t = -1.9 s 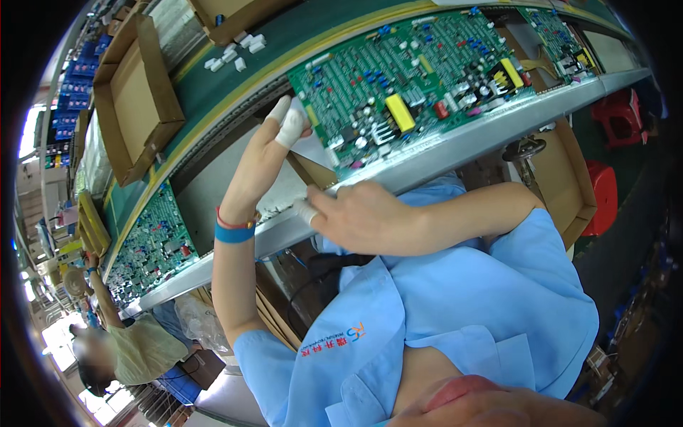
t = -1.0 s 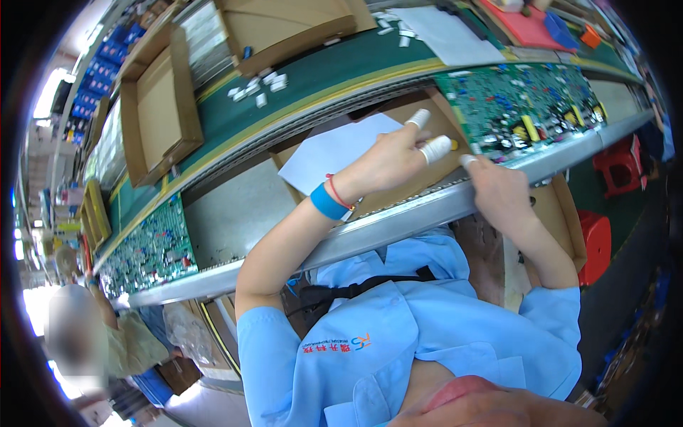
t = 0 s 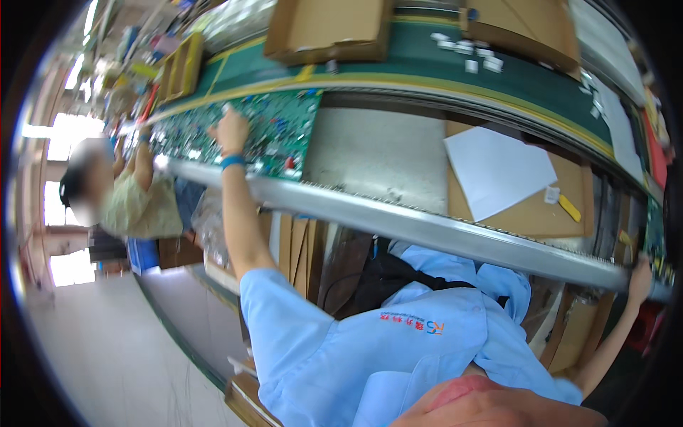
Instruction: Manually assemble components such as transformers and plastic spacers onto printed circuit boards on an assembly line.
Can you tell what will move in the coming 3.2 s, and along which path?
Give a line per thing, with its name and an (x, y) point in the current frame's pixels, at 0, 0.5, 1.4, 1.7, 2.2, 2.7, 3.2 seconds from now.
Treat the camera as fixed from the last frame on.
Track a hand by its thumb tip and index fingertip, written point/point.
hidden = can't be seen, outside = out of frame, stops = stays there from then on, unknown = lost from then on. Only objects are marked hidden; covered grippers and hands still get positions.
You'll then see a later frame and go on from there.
green circuit board: (280, 133) (329, 144) (491, 174) (498, 176) stops
green circuit board: (213, 133) (265, 133) (396, 149) (389, 135) stops
white plastic connector: hidden hidden hidden hidden hidden (533, 232) (533, 162)
left hand: (231, 124)/(225, 119) (265, 125)/(262, 109) (407, 122)/(418, 98) (522, 82)/(526, 66) (556, 88)/(564, 80) (568, 83)/(563, 78) (576, 91)/(572, 88)
right hand: (640, 257)/(641, 247) (599, 130)/(593, 109) (573, 99)/(572, 90) (569, 90)/(569, 83) (586, 121)/(585, 111) (544, 228)/(542, 225) (553, 159)/(553, 154)

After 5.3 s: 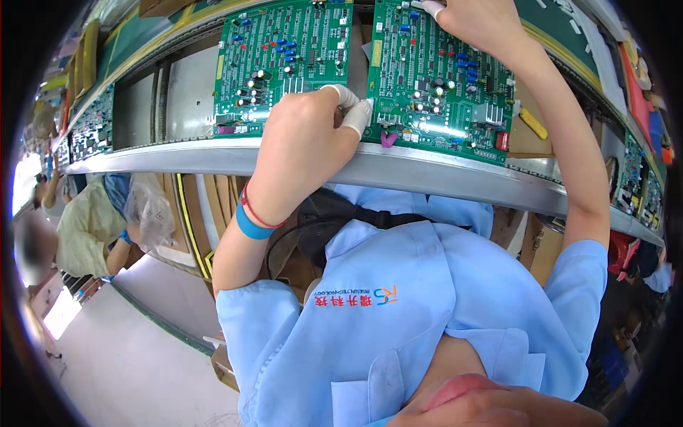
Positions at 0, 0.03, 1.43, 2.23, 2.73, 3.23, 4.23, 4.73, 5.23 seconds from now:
white plastic connector: hidden hidden hidden hidden (200, 105) (226, 109) (216, 114) stops
long white pin connector: hidden hidden hidden hidden (573, 32) outside (257, 15) stops
left hand: (359, 110)/(350, 111) (360, 110)/(350, 112) outside (546, 4)/outside (201, 105)/(196, 112) (220, 112)/(215, 121) (199, 124)/(199, 118) outside outside
right hand: (431, 3)/(436, 5) (434, 3)/(438, 7) (561, 12)/(559, 7) (564, 24)/(564, 19) (569, 27)/(570, 21) outside outside (594, 32)/(598, 24) (612, 85)/(620, 74)

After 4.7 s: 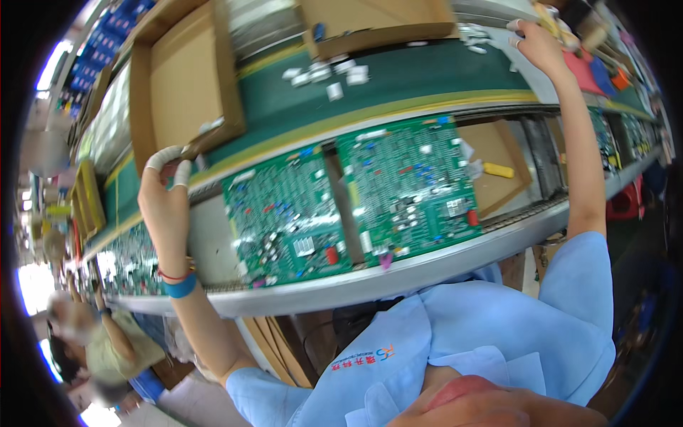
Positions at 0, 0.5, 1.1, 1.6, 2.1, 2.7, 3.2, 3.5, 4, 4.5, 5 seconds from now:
black cube inductor: hidden hidden (567, 70) (513, 83) (390, 223) stops
black cube inductor: hidden hidden hidden (528, 95) (494, 131) (428, 196) (472, 170) (465, 180) (466, 168) (468, 180) (459, 171)
small finned metal heat sink: hidden hidden hidden hidden hidden (326, 215) (372, 229) (374, 232) (371, 232) (378, 239) (378, 239)
left hand: (186, 162)/(180, 151) (205, 110)/(210, 101) (199, 98)/(200, 94) (183, 94)/(176, 70) (229, 165)/(218, 142) (312, 225)/(307, 199) (359, 237)/(367, 223) (359, 243)/(363, 232) (355, 244)/(363, 229) (172, 135)/(171, 132) (213, 119)/(210, 118)
right hand: (513, 39)/(513, 26) (548, 74)/(550, 57) (561, 62)/(565, 54) (524, 83)/(504, 71) (404, 232)/(399, 214) (412, 216)/(403, 196) (452, 195)/(451, 182) (457, 203)/(453, 184) (456, 190)/(450, 176) (467, 197)/(459, 181) (461, 181)/(453, 169)

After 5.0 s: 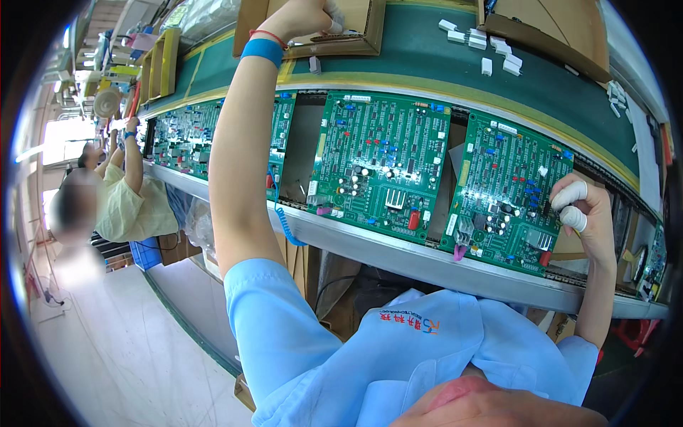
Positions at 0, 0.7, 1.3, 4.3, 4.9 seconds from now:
black cube inductor: (559, 208) (392, 186) (311, 191) (333, 192) (333, 192)
small finned metal heat sink: (339, 30) (293, 97) (257, 170) (316, 187) (319, 196)
left hand: (338, 28)/(334, 26) (275, 103)/(264, 95) (261, 153)/(260, 130) (302, 185)/(321, 177) (367, 95)/(382, 83)
right hand: (558, 220)/(554, 203) (426, 187)/(406, 166) (342, 174)/(328, 165) unknown

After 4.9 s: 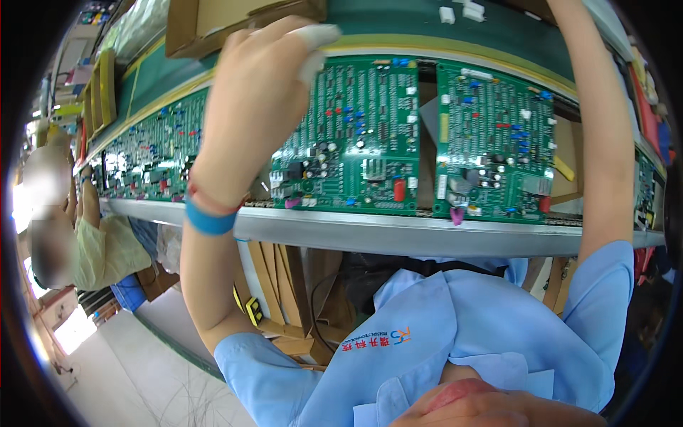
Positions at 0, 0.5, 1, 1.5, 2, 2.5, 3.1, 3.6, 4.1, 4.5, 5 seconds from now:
dark blue cylindrical capacitor: hidden (540, 59) (490, 189) (483, 183) hidden hidden hidden hidden hidden hidden hidden
dark blue cylindrical capacitor: hidden (569, 86) (535, 198) hidden hidden hidden (548, 165) (447, 171) (319, 172) (317, 173) (311, 172)
white rectangular plastic component: hidden hidden hidden (429, 161) (510, 226) (493, 210) stops
left hand: (328, 48)/(345, 32) outside (481, 66)/(476, 37) (428, 147)/(423, 124) (492, 207)/(499, 197) (470, 192)/(486, 185) (449, 6)/outside (392, 9)/outside (224, 183)/(222, 167) (238, 182)/(232, 164) (248, 184)/(240, 167)

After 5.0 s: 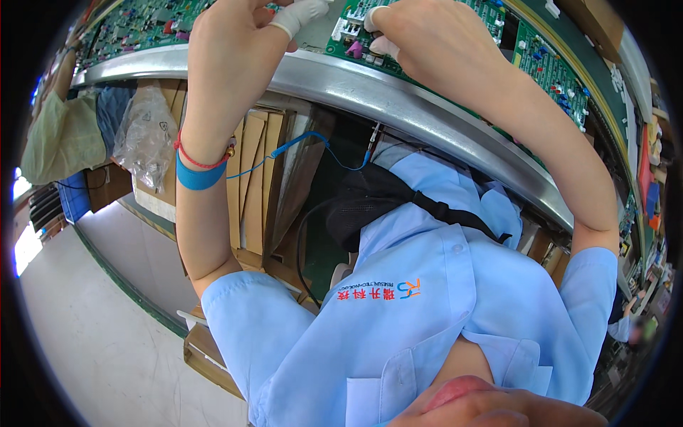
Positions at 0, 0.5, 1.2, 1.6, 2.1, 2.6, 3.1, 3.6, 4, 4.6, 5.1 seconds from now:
white rectangular plastic component: (324, 5) (390, 60) (389, 62) (391, 59) (388, 59) (377, 59) hidden hidden hidden hidden (384, 64)
small transformer: hidden hidden hidden hidden hidden hidden hidden hidden (534, 239) (572, 278) (547, 141)
left hand: (320, 5)/outside (382, 55)/(383, 48) (376, 61)/(378, 52) (372, 55)/(378, 51) (367, 56)/(375, 49) (354, 49)/(367, 39) (337, 64)/(353, 48) outside (490, 25)/(504, 10) (432, 14)/outside (325, 37)/(331, 2)
right hand: (397, 46)/(400, 37) (507, 79)/(498, 48) (542, 95)/(540, 69) (578, 117)/(576, 95) (600, 126)/(599, 100) (593, 148)/(595, 130) (601, 179)/(604, 164) (532, 271)/(535, 270) (533, 245)/(532, 244) (573, 274)/(577, 270) (557, 162)/(565, 138)

